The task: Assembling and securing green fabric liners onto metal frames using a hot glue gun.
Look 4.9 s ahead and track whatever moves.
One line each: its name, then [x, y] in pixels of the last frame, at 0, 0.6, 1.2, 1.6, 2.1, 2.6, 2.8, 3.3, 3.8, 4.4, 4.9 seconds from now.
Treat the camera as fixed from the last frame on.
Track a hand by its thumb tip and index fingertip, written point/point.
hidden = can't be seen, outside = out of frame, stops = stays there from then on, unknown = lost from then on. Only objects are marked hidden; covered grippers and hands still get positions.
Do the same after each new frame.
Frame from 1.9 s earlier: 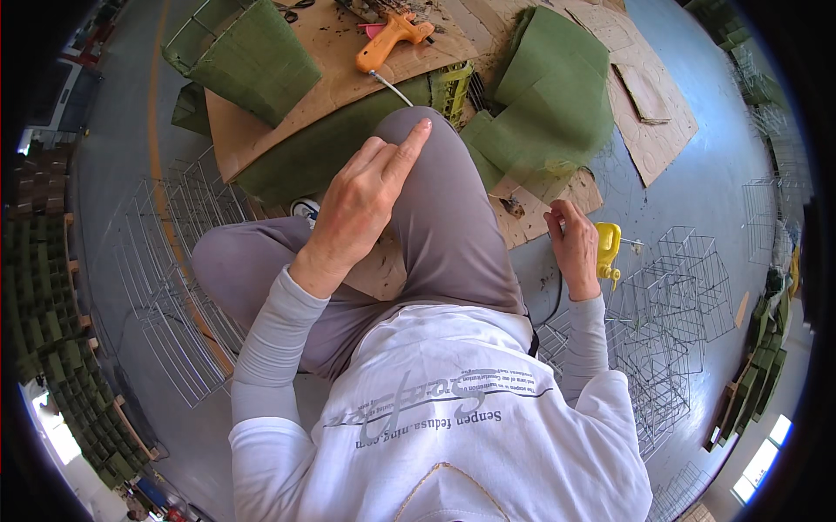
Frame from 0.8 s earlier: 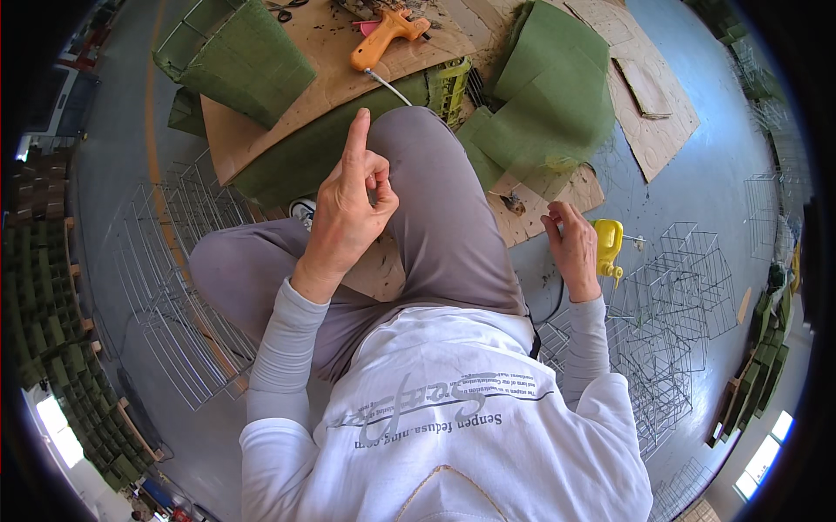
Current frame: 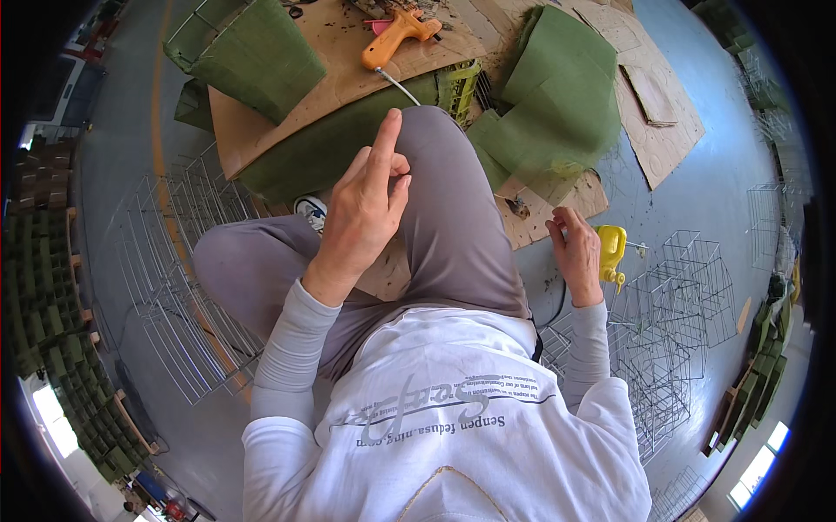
left hand: [401, 177]/[389, 107] [398, 175]/[399, 102] [398, 182]/[365, 107] [401, 169]/[398, 101] [397, 166]/[387, 99] [397, 163]/[385, 97] [361, 153]/[337, 94] [377, 161]/[359, 102] [390, 164]/[377, 105] [380, 163]/[367, 113] [389, 164]/[379, 116]

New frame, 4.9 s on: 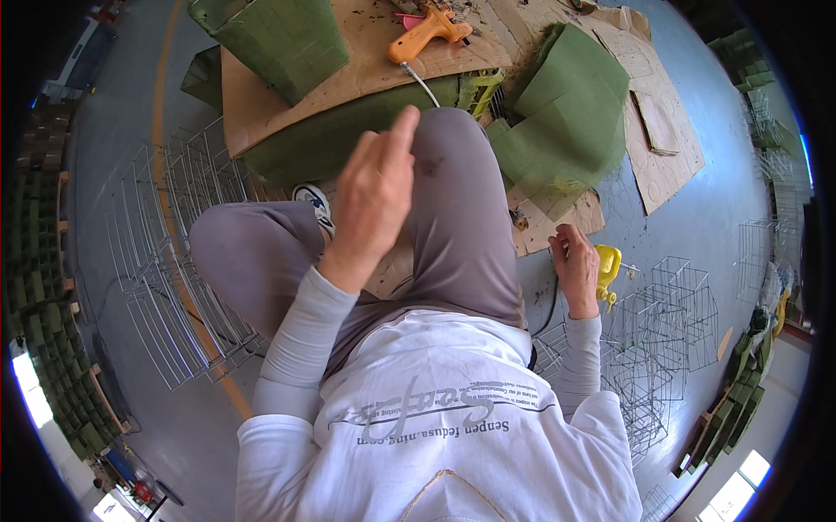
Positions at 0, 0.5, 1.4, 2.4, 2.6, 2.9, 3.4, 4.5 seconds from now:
left hand: [410, 160]/[411, 110] [431, 169]/[436, 118] [391, 158]/[388, 113] [412, 158]/[414, 107] [422, 166]/[423, 113] [379, 151]/[383, 106] [429, 181]/[445, 141] [416, 191]/[433, 143]

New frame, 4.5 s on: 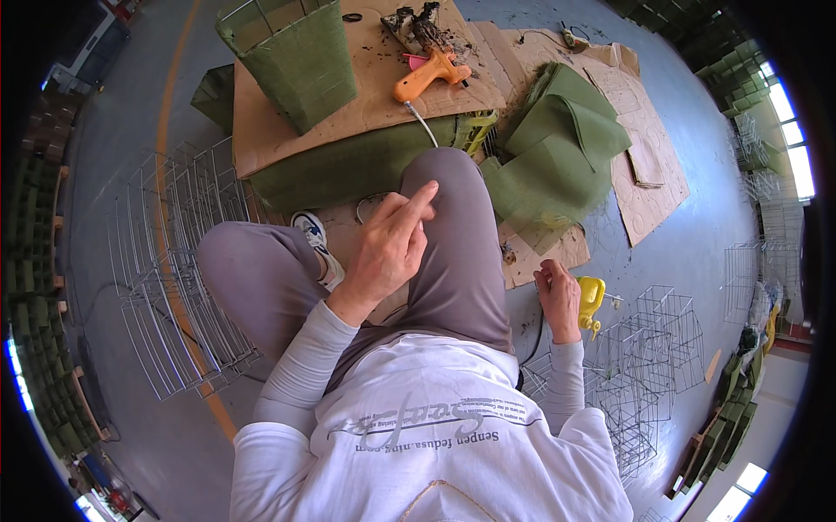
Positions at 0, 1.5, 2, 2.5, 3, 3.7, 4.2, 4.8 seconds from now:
left hand: [416, 224]/[435, 181] [436, 238]/[453, 202] [436, 227]/[440, 185] [435, 223]/[440, 183] [416, 219]/[417, 185] stops
right hand: [537, 274]/[544, 268] [540, 277]/[545, 272] [539, 270]/[543, 260] [554, 265]/[553, 251] [606, 221]/[603, 198] [613, 237]/[605, 219] [611, 238]/[603, 221] [609, 239]/[597, 221]

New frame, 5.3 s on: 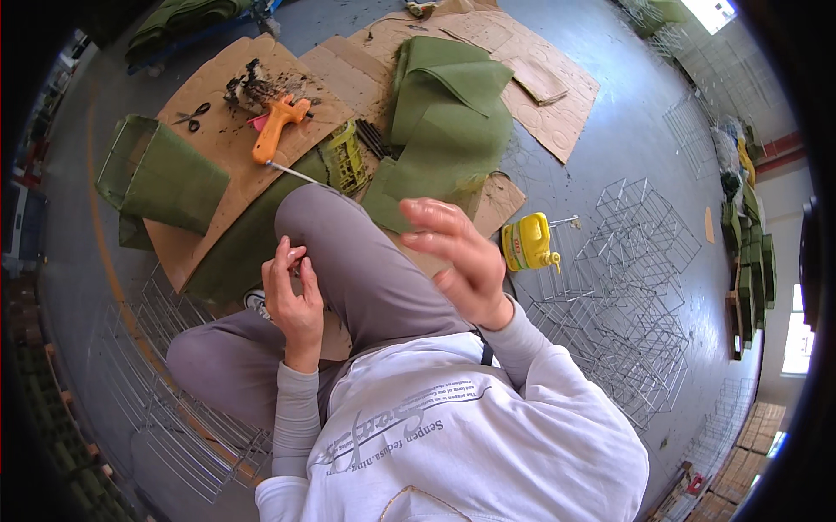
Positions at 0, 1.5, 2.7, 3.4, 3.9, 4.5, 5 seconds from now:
right hand: [434, 284]/[406, 233] [371, 332]/[333, 301] [383, 320]/[356, 266] [394, 298]/[384, 233] unknown

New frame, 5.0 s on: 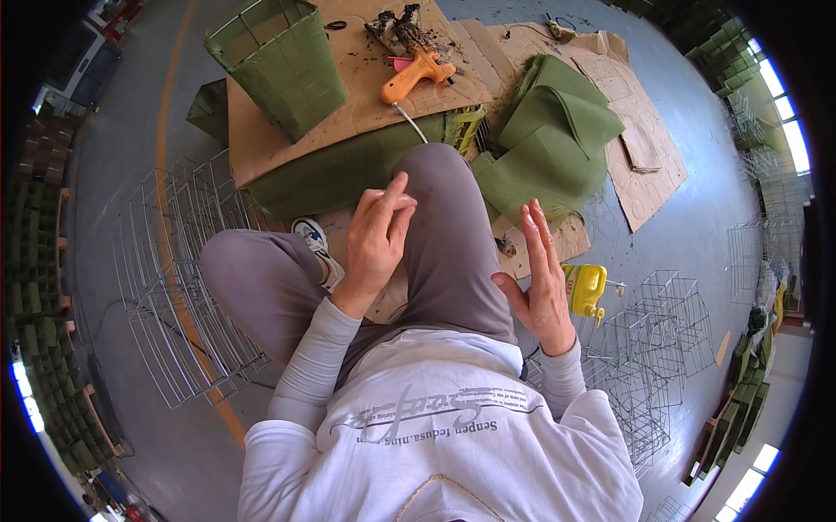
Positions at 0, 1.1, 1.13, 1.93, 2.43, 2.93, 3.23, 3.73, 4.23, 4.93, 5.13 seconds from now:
left hand: [409, 207]/[409, 172] [410, 206]/[405, 140] [405, 205]/[391, 138] [388, 201]/[345, 142] [381, 205]/[329, 147] [337, 208]/[320, 147] [329, 196]/[334, 137] [330, 203]/[339, 153] [326, 199]/[332, 151] [289, 129]/[287, 96] [261, 96]/[256, 77]

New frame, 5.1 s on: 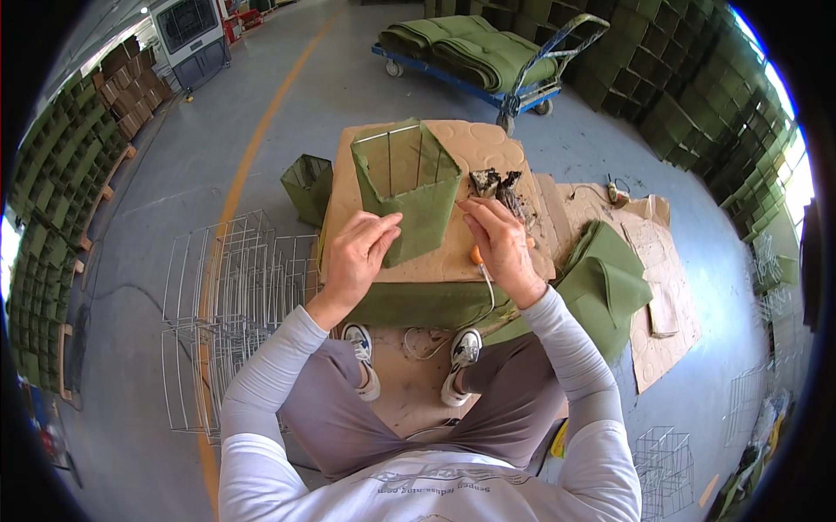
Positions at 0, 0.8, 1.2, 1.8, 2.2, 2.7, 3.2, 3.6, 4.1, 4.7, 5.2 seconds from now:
green fabric-covered wire frame basket: [406, 187] [411, 183] [428, 208] [437, 225] [437, 227] [437, 234] [424, 216] [410, 242] [388, 270] [400, 257] [394, 241]
left hand: [396, 233]/[399, 216] [397, 229]/[401, 188] [412, 282]/[428, 240] [416, 297]/[442, 262] [419, 294]/[441, 255] [395, 227]/[378, 180] [371, 217]/[372, 181] [364, 257]/[366, 214] [400, 278]/[371, 222] [436, 271]/[436, 235] [404, 239]/[397, 208]
right hand: [470, 220]/[465, 204] [432, 222]/[429, 211] [458, 271]/[448, 253] [443, 301]/[434, 279] [434, 300]/[429, 285] [432, 303]/[427, 288] [451, 290]/[446, 273] [462, 262]/[473, 270] [450, 266]/[463, 269] [464, 263]/[475, 272] [491, 246]/[493, 255]

